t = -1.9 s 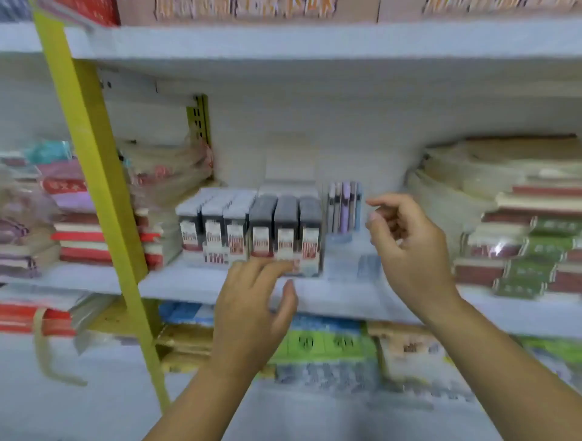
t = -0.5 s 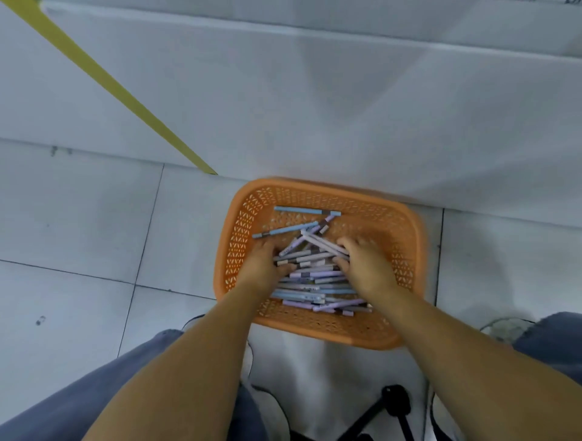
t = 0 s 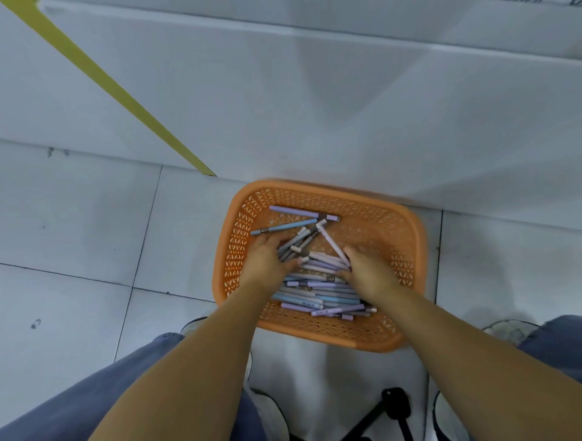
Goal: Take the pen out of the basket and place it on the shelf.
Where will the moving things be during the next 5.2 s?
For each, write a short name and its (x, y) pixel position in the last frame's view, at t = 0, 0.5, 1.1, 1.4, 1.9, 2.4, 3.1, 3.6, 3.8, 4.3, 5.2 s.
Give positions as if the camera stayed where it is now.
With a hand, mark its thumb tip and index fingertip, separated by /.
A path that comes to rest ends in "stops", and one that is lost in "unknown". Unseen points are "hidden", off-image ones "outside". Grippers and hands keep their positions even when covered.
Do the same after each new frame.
pale pink pen: (333, 243) (345, 238) (335, 211) (399, 227) hidden hidden hidden hidden hidden hidden hidden
lavender pen: hidden (339, 248) (327, 230) (406, 333) hidden hidden hidden hidden hidden hidden hidden
pale pink pen: hidden hidden (330, 219) (376, 231) hidden hidden hidden hidden hidden hidden hidden
light grey pen: hidden (302, 245) (284, 210) (359, 165) hidden hidden hidden hidden hidden hidden hidden
left hand: (302, 260)/(288, 237) (294, 256)/(282, 246) (286, 217)/(281, 231) (355, 191)/(348, 203) unknown
right hand: (335, 270)/(342, 260) (347, 258)/(350, 265) (341, 240)/(338, 244) (403, 253)/(440, 283) unknown

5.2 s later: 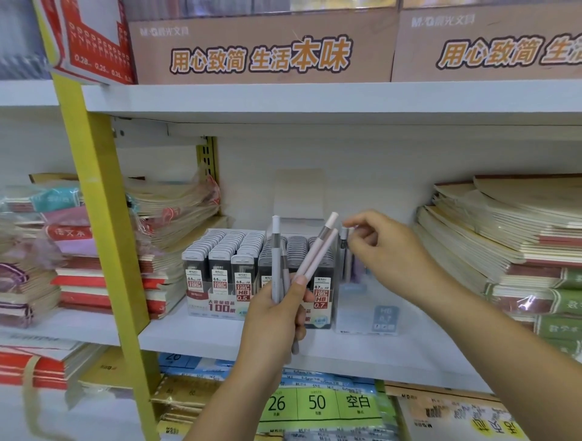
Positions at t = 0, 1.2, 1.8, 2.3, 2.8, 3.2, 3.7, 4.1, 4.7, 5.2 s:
pale pink pen: (316, 260) (357, 240) (354, 252) (349, 259) (354, 252) (354, 252) hidden hidden hidden hidden
pale pink pen: (316, 247) (278, 231) (287, 244) (302, 248) (349, 255) (372, 245) (357, 256) (356, 257) stops
grey pen: hidden hidden hidden hidden hidden hidden hidden (311, 284) (367, 241) (373, 244)
light grey pen: (276, 259) (240, 245) (255, 259) (269, 261) (283, 263) (286, 268) (290, 273) (300, 270) (308, 273) (307, 272)
left hand: (300, 273)/(309, 297) (270, 260)/(285, 271) (280, 271)/(289, 278) (294, 273)/(308, 286) (312, 280)/(327, 302) (307, 284)/(322, 286) (306, 290)/(321, 291) (323, 291)/(340, 290) (323, 291)/(335, 292) (316, 290)/(331, 293)
right hand: (350, 235)/(342, 227) (347, 240)/(349, 235) (352, 240)/(354, 229) (348, 239)/(354, 234) (362, 238)/(361, 220) (380, 224)/(384, 207) (351, 248)/(360, 232) (334, 252)/(328, 243) (397, 211)/(400, 208) (376, 227)/(376, 221)

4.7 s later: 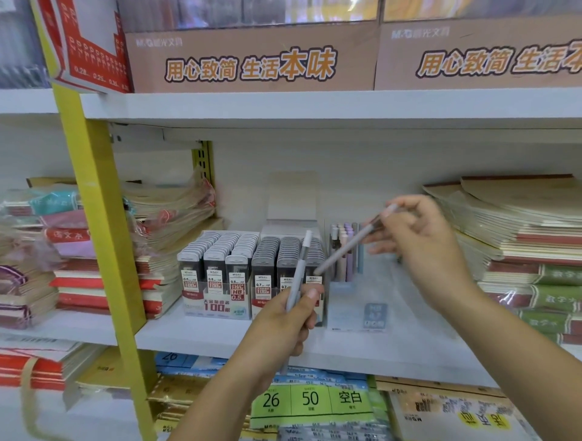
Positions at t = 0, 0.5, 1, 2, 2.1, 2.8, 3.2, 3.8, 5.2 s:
light grey pen: (299, 272) (299, 271) (300, 271) (337, 250) (333, 255) (333, 258) (335, 248) hidden hidden
light grey pen: hidden hidden hidden (288, 282) (288, 282) (293, 282) (344, 256) (340, 255) hidden
left hand: (313, 289)/(325, 290) (307, 288)/(322, 290) (309, 287)/(325, 292) (293, 290)/(309, 291) (292, 290)/(306, 291) (298, 290)/(312, 288) (331, 285)/(331, 272) (336, 306)/(313, 251) outside
right hand: (383, 211)/(385, 208) (365, 227)/(365, 221) (356, 235)/(358, 228) (332, 240)/(341, 226) (330, 246)/(336, 234) (336, 241)/(339, 229) (358, 226)/(358, 211) (333, 246)/(341, 231) outside

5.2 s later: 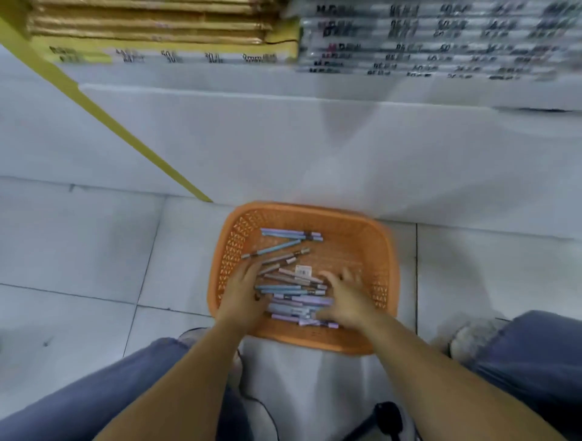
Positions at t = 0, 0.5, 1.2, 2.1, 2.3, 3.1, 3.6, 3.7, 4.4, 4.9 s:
bunch of blue and grey pens: (277, 289) (281, 272) (288, 265) (276, 232) (288, 216) (290, 190) (177, 97) hidden hidden hidden
light grey pen: hidden hidden hidden (341, 303) (340, 308) (350, 284) (309, 315) (314, 292) hidden hidden
lavender pen: hidden (312, 286) (317, 276) (318, 242) (322, 244) (344, 226) (294, 156) (270, 69) outside outside
left hand: (263, 300)/(263, 262) (273, 280)/(264, 248) (281, 279)/(271, 265) (302, 241)/(296, 248) (313, 236)/(312, 232) (346, 220)/(337, 209) (267, 92)/(298, 138) outside unknown
right hand: (311, 314)/(320, 270) (316, 288)/(323, 278) (306, 283)/(322, 267) (313, 268)/(316, 277) (310, 275)/(315, 289) (321, 283)/(329, 291) (302, 277)/(307, 277) (307, 261)/(320, 243) unknown

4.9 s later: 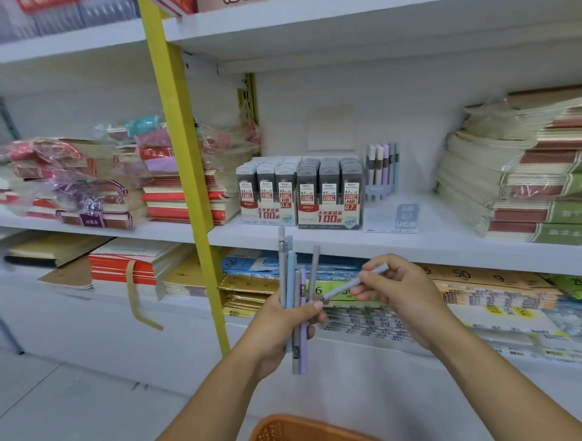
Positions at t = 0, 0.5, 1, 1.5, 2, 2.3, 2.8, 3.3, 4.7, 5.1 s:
bunch of blue and grey pens: (288, 286) (307, 219) (326, 164) (322, 171) (319, 173) (330, 167) (324, 159) (337, 165) (342, 171) (335, 180)
light grey pen: (355, 282) (354, 240) (406, 132) (381, 148) (369, 160) (371, 153) (375, 139) (375, 139) hidden hidden
pale pink pen: (314, 275) (334, 192) (351, 140) (349, 151) (345, 152) (361, 146) (363, 164) (402, 131) (383, 135) (383, 135)
lavender pen: (303, 320) (326, 238) (344, 170) (344, 179) (337, 179) (343, 173) (339, 163) (354, 171) (383, 144) (399, 135)
left hand: (321, 304)/(315, 290) (339, 229)/(338, 224) (350, 180)/(344, 170) (346, 187)/(340, 176) (344, 186)/(337, 174) (358, 187)/(354, 179) (348, 178)/(342, 180) (356, 179)/(357, 181) (367, 189)/(368, 190) (356, 190)/(358, 197)
right hand: (360, 276)/(360, 272) (356, 254)/(347, 228) (406, 130)/(404, 106) (378, 147)/(378, 128) (365, 165)/(367, 151) (356, 143)/(353, 124) (367, 181)/(363, 174) (402, 124)/(406, 94) (390, 141)/(384, 139) (397, 143)/(397, 132)

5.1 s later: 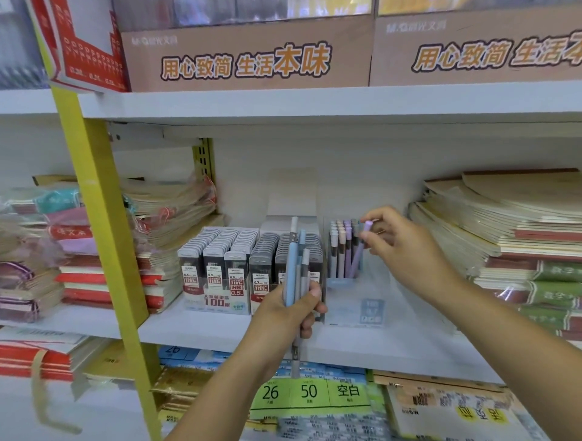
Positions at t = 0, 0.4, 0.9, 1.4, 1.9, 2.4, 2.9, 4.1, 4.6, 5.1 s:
bunch of blue and grey pens: (293, 271) (289, 272) (301, 270) (286, 261) (282, 259) (285, 264) (293, 262) (281, 275) (294, 266) (309, 268)
lavender pen: (360, 250) (350, 254) (348, 249) (348, 249) (348, 249) hidden hidden hidden hidden hidden
pale pink pen: hidden (305, 311) (321, 318) (329, 296) (365, 231) (348, 250) hidden hidden (343, 253) (343, 253)
light grey pen: hidden hidden (315, 290) (296, 279) (298, 271) (301, 274) (314, 282) (335, 254) stops
grey pen: hidden hidden (306, 311) hidden hidden hidden (299, 318) (289, 323) (306, 318) (320, 321)
left hand: (316, 286)/(319, 291) (314, 293)/(323, 286) (333, 298)/(339, 291) (311, 290)/(312, 294) (301, 273)/(304, 283) (302, 281)/(313, 284) (317, 283)/(321, 279) (297, 293)/(303, 283) (316, 290)/(323, 280) (331, 293)/(341, 292)
right hand: (359, 233)/(359, 224) (347, 243)/(355, 235) (322, 271)/(319, 264) (341, 291)/(335, 289) (363, 222)/(370, 191) (343, 247)/(349, 224) (316, 262)/(312, 244) (332, 246)/(335, 234) (344, 250)/(333, 243) (327, 283)/(322, 273)

